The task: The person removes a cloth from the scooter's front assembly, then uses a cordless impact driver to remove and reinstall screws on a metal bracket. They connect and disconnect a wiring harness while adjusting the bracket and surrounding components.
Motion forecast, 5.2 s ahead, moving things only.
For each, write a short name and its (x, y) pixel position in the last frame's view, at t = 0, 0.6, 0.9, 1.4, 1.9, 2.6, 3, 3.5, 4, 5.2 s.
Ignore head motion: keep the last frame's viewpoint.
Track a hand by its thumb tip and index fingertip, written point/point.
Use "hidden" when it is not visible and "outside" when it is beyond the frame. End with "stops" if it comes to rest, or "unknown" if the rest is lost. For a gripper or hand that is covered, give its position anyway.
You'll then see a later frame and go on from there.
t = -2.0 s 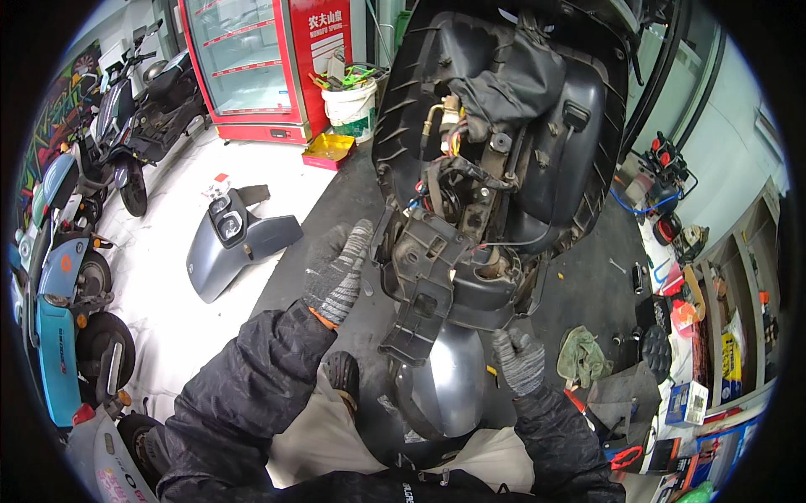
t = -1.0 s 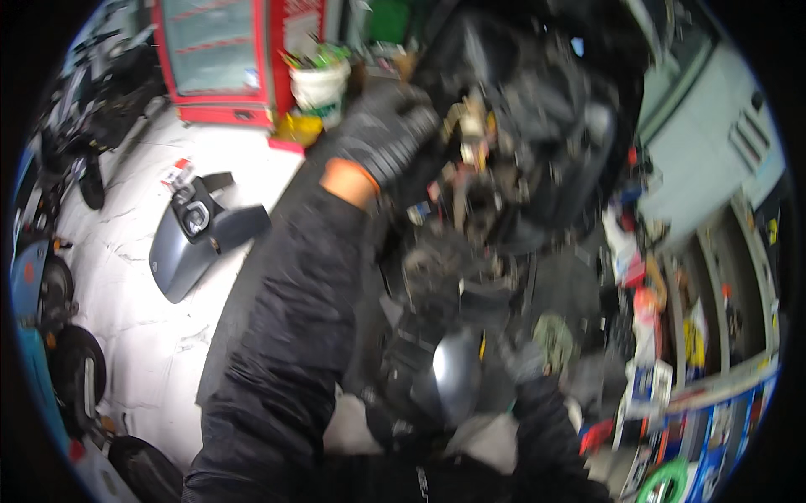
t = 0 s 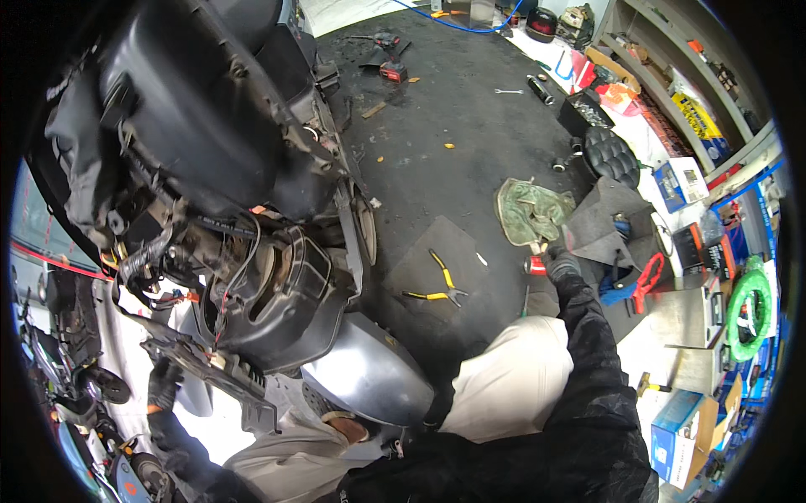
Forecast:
green cloth rag: (531, 211) (527, 216) (526, 221) (573, 163) outside (140, 316) (278, 269) (247, 321) (255, 297) (253, 279)
left hand: (173, 362)/(174, 360) (193, 384)/(196, 385) (194, 379)/(197, 376) (112, 381)/(112, 372) unknown
right hand: (544, 251)/(551, 238) (509, 250)/(512, 247) (501, 268)/(505, 265) (593, 89)/(597, 87) unknown

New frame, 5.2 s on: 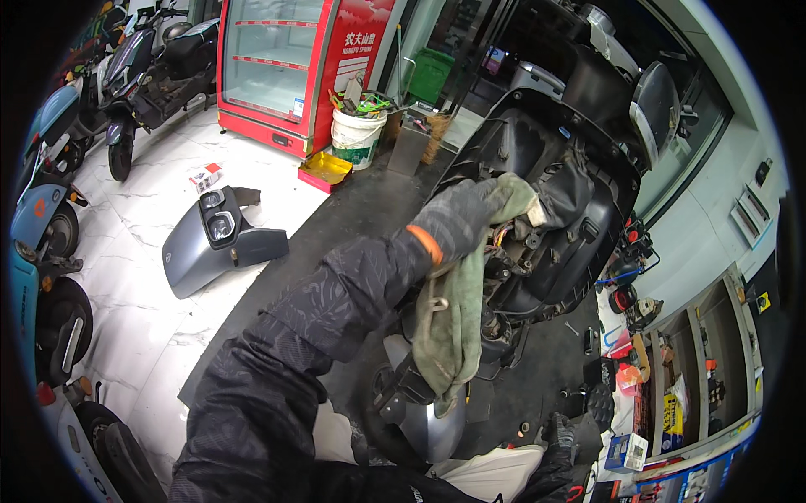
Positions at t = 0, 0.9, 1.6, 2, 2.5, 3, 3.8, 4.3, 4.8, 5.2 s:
green cloth rag: (452, 308) (434, 322) (430, 315) (431, 314) (420, 287) (423, 311) (415, 300) (421, 287) (415, 302) (449, 265)
left hand: (480, 223)/(507, 187) (474, 240)/(499, 206) (463, 229)/(486, 209) (480, 214)/(492, 196) (418, 150)/(410, 152) (452, 191)/(431, 150) (467, 205)/(470, 154) (483, 214)/(478, 154) (471, 199)/(474, 192) (451, 173)/(451, 170)
right hand: (554, 410)/(551, 410) (551, 409)/(548, 409) (548, 413)/(544, 413) (547, 417)/(543, 416) (542, 417)/(537, 417) (544, 416)/(540, 420) (521, 318)/(535, 290) (503, 187)/(507, 170) (467, 223)/(468, 223) (533, 132)/(522, 132)

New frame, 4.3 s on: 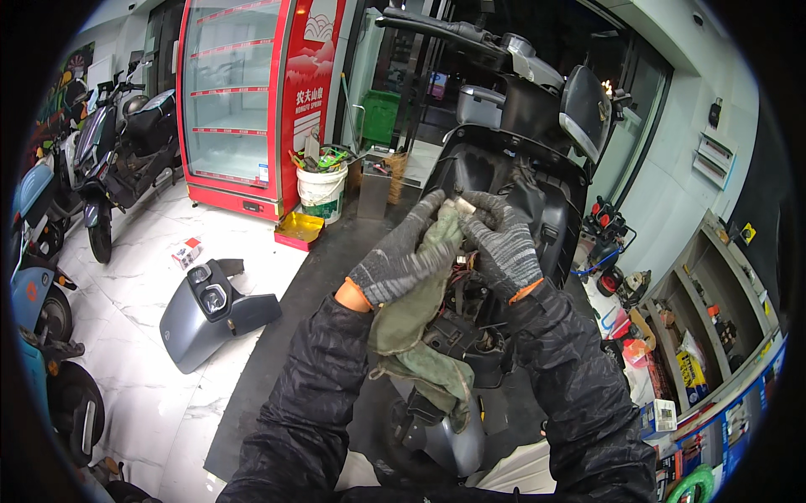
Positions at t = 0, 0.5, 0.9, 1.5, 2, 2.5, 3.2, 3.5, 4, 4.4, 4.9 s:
green cloth rag: (412, 321) (409, 335) (432, 296) (446, 287) (448, 289) (451, 291) (435, 305) (436, 306) (427, 319) (433, 325) (434, 324)
left hand: (450, 247)/(436, 195) (438, 235)/(440, 228) (416, 216)/(415, 212) (402, 211)/(403, 207) (405, 208)/(407, 206) (407, 206)/(408, 204) (380, 204)/(384, 202) (385, 205)/(391, 204) (385, 205)/(388, 204) (385, 206)/(388, 205) (367, 204)/(372, 205)
right hand: (463, 219)/(464, 202) (439, 257)/(440, 256) (481, 160)/(471, 162) (461, 157)/(465, 148) (484, 157)/(484, 152) (465, 162)/(459, 150) (460, 194)/(450, 174) (458, 199)/(452, 181) (448, 210)/(441, 195) (442, 212)/(449, 187) (445, 217)/(442, 198)

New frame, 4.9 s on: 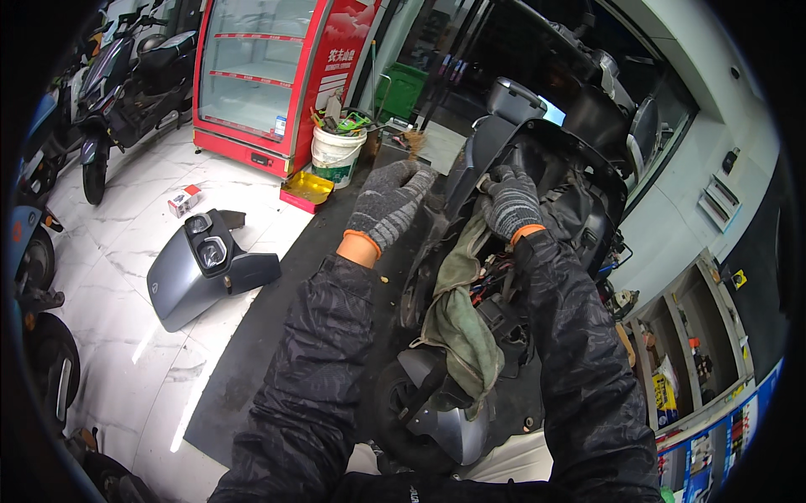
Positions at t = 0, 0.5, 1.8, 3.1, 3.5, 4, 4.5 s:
green cloth rag: (458, 308) (458, 318) (453, 321) (448, 326) (447, 323) (443, 319) (430, 300)
left hand: (425, 174)/(427, 175) (430, 177)/(432, 177) (441, 250)/(431, 248) (435, 289)/(426, 276) (432, 282)/(424, 272) (419, 271)/(411, 263) (409, 245)/(403, 241)
right hand: (488, 202)/(486, 183) (487, 226)/(484, 206) (480, 246)/(477, 224) (480, 270)/(473, 249) (469, 260)/(468, 243) (458, 272)/(453, 257) (461, 278)/(446, 254)

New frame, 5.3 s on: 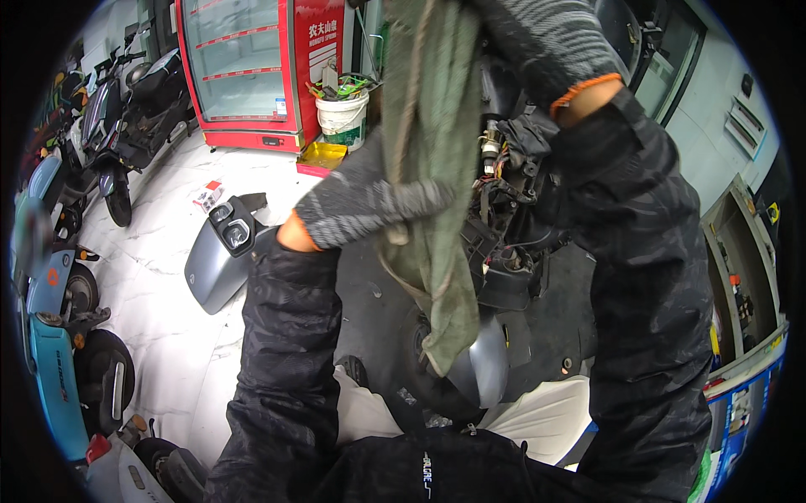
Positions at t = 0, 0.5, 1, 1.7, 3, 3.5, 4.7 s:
green cloth rag: (431, 163) (549, 284) (622, 299) (526, 349) stops
black bracket with finned metal module: hidden (465, 266) (477, 268) (458, 284) (542, 204) (541, 209) (574, 172)
left hand: (442, 198)/(416, 149) (542, 290)/(543, 254) (497, 326)/(501, 275) (445, 340)/(470, 308) (589, 205)/(586, 147) (486, 141)/(479, 129) (526, 193)/(526, 153)
right hand: outside (574, 314)/(581, 281) (629, 292)/(646, 286) (543, 304)/(551, 294) (559, 232)/(602, 172) (562, 234)/(588, 190) (608, 160)/(588, 117)

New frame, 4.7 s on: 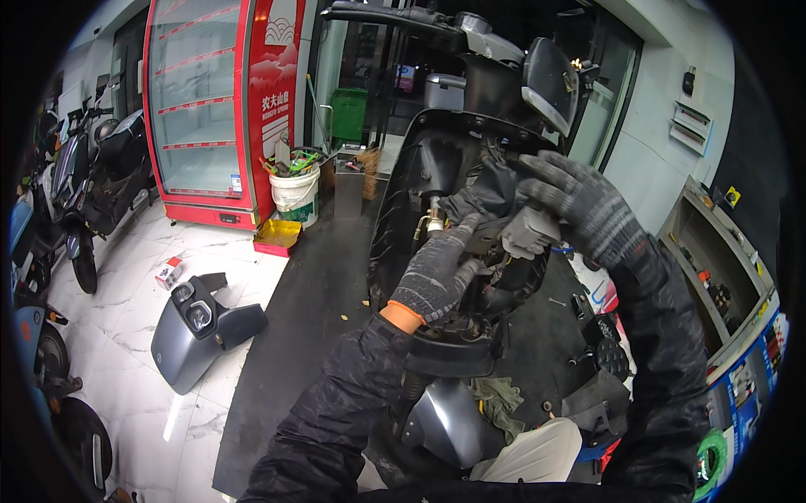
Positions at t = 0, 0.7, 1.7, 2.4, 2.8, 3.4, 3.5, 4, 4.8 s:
black bracket with finned metal module: (519, 235) (427, 213) (456, 219) (455, 214) (455, 213) (467, 211) stops
left hand: (474, 265)/(470, 225) (454, 246)/(448, 238) (431, 229)/(415, 204) (442, 235)/(416, 202) (454, 228)/(415, 204) (459, 227)/(420, 193) (461, 227)/(420, 191) (464, 227)/(414, 201) (462, 226)/(410, 206)
right hand: (552, 217)/(527, 180) (500, 247)/(496, 192) (498, 262)/(504, 209) (499, 256)/(503, 207) (497, 260)/(502, 210) (510, 260)/(511, 210) (512, 259)/(513, 211) (516, 262)/(518, 213) (514, 254)/(510, 213)

